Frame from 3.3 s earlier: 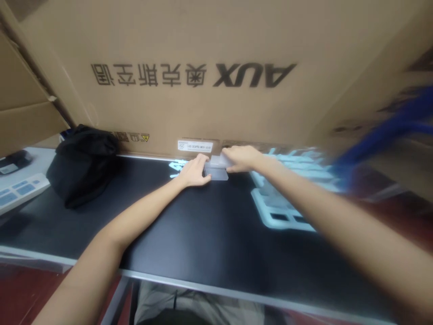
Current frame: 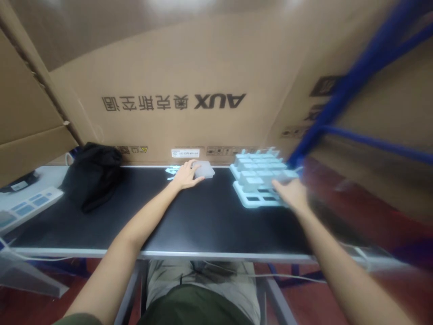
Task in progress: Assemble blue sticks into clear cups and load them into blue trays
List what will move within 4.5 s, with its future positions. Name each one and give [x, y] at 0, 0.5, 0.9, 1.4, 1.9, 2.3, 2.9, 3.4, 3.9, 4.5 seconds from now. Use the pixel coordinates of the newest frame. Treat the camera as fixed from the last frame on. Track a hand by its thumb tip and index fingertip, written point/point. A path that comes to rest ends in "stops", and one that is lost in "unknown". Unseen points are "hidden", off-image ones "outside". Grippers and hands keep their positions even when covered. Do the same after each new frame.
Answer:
clear plastic cup: [286, 182] [260, 128] [198, 155] [193, 156] [199, 156] [207, 153] [196, 172] [199, 176] [202, 178] [210, 181]
blue stick: [297, 170] [255, 112] [186, 159] hidden hidden hidden hidden hidden hidden hidden
blue cup lid: [290, 175] [257, 121] [193, 155] [188, 157] hidden hidden hidden hidden hidden hidden
left hand: [204, 178]/[201, 166] [138, 162]/[146, 163] unknown
right hand: [272, 180]/[281, 177] [247, 128]/[260, 124] [195, 159]/[198, 153] [188, 161]/[191, 155] [197, 155]/[199, 154] [201, 156]/[206, 150] [195, 182]/[197, 171] [194, 187]/[203, 175] [197, 182]/[209, 181] [291, 180]/[297, 186]

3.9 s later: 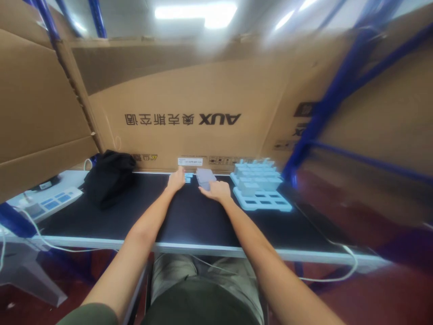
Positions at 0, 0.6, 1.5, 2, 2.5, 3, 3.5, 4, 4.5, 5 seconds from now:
clear plastic cup: hidden hidden [257, 195] [257, 197] [234, 195] [219, 206] [218, 204] [215, 202] [215, 203] [216, 206]
blue stick: hidden hidden hidden hidden [253, 182] [214, 195] [205, 196] [203, 192] [210, 195] [206, 193]
blue cup lid: hidden hidden [260, 188] [263, 189] [246, 188] [219, 204] [216, 202] [212, 198] [212, 198] [217, 204]
left hand: [183, 174]/[185, 171] [196, 182]/[199, 180] [200, 179]/[202, 181] [201, 179]/[203, 181] [202, 181]/[202, 181] [214, 180]/[216, 182] [184, 177]/[182, 179] [202, 189]/[205, 193] [209, 190]/[208, 181] [214, 193]/[214, 195]
right hand: [201, 188]/[211, 188] [283, 186]/[289, 191] [244, 196]/[258, 206] [245, 194]/[260, 206] [229, 195]/[233, 193] [211, 208]/[215, 209] [210, 205]/[217, 209] [209, 203]/[211, 206] stops

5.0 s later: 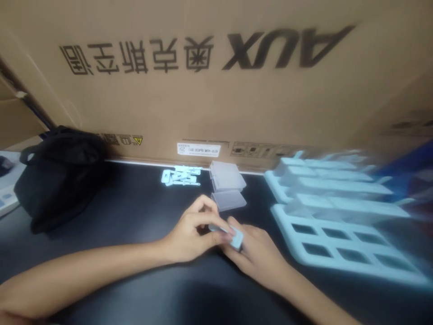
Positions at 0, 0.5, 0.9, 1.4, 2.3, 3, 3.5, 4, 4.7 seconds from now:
clear plastic cup: [232, 244] [240, 234] [211, 177] [190, 163] [230, 186] stops
blue stick: [216, 228] [168, 176] hidden hidden hidden hidden hidden hidden hidden
blue cup lid: [235, 237] [234, 223] [202, 177] hidden hidden hidden hidden hidden hidden
left hand: [236, 240]/[233, 233] [171, 174]/[174, 174] [168, 172]/[169, 171] [171, 169]/[171, 168] [183, 187]/[186, 178] outside [211, 244]/[215, 242] [205, 208]/[214, 199] [208, 208]/[221, 200]
right hand: [221, 238]/[228, 242] [234, 233]/[235, 238] [203, 183]/[208, 176] [182, 166]/[191, 155] [268, 199]/[264, 180] [408, 192]/[406, 191] [364, 204]/[364, 205] [356, 217]/[371, 228] [347, 210]/[372, 232]

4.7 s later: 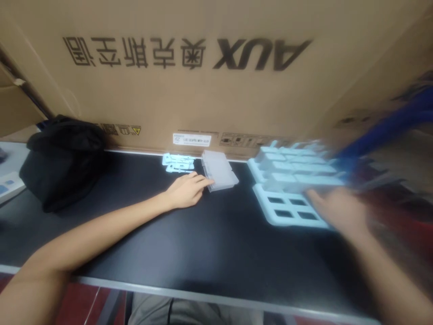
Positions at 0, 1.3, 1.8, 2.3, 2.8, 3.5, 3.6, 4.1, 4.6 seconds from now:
clear plastic cup: [325, 191] hidden [220, 209] [220, 210] [219, 218] [215, 222] [216, 222] [217, 214] [215, 162]
blue stick: hidden hidden [205, 198] [169, 154] hidden hidden hidden hidden hidden
blue cup lid: [329, 181] hidden [211, 200] [211, 202] [207, 213] [165, 157] [168, 155] [171, 161] hidden
left hand: [201, 189]/[212, 183] [204, 187]/[202, 185] [204, 196]/[209, 197] [168, 154]/[173, 149] [215, 233]/[222, 205] [170, 153]/[163, 154] [171, 155]/[169, 153] [171, 159]/[174, 158] [158, 149]/[158, 151]

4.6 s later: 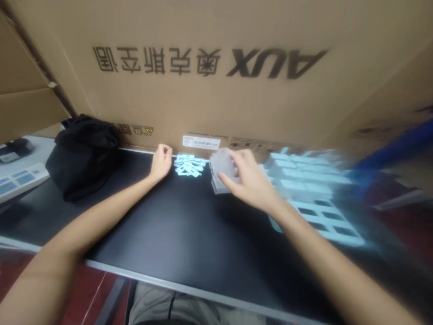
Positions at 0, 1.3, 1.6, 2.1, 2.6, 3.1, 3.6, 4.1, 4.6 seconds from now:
clear plastic cup: [224, 164] [160, 156] [161, 156] [156, 155] [161, 155] [162, 155] [160, 155] [155, 155] [159, 153]
clear plastic cup: hidden [311, 198] [308, 196] [317, 190] [236, 146] [207, 151] [195, 147] [152, 163] [155, 163]
blue stick: hidden hidden hidden [342, 175] [234, 127] hidden hidden hidden hidden
blue cup lid: hidden [317, 187] [314, 186] [330, 180] [237, 139] [203, 149] hidden hidden hidden
left hand: [168, 149]/[168, 151] [155, 153]/[155, 153] [160, 157]/[160, 157] [160, 156]/[160, 157] [159, 153]/[160, 152] [159, 153]/[161, 152] [157, 152]/[160, 152] [159, 152]/[160, 152] [160, 155]/[160, 154]
right hand: [216, 173]/[219, 152] [295, 197]/[310, 208] [292, 195]/[309, 203] [305, 191]/[319, 197] [233, 151]/[235, 151] [194, 157]/[207, 147] [191, 156]/[198, 144] [157, 170]/[157, 165] [300, 174]/[315, 173]

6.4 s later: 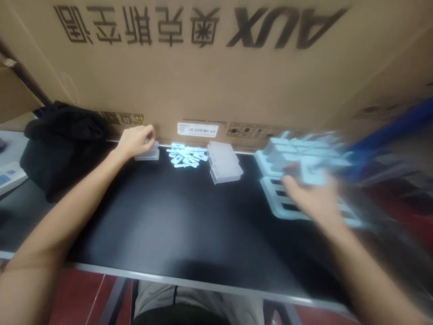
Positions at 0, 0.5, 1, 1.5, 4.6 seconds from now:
clear plastic cup: [300, 173] [206, 141] [192, 145] [145, 144] [148, 144]
blue cup lid: [313, 172] [199, 140] hidden hidden hidden
left hand: [154, 139]/[154, 138] [159, 138]/[157, 140] [134, 133]/[134, 136] [133, 130]/[131, 135] [142, 154]/[144, 146]
right hand: [283, 176]/[285, 169] [197, 148]/[207, 133] [186, 145]/[194, 131] [146, 149]/[146, 132] unknown

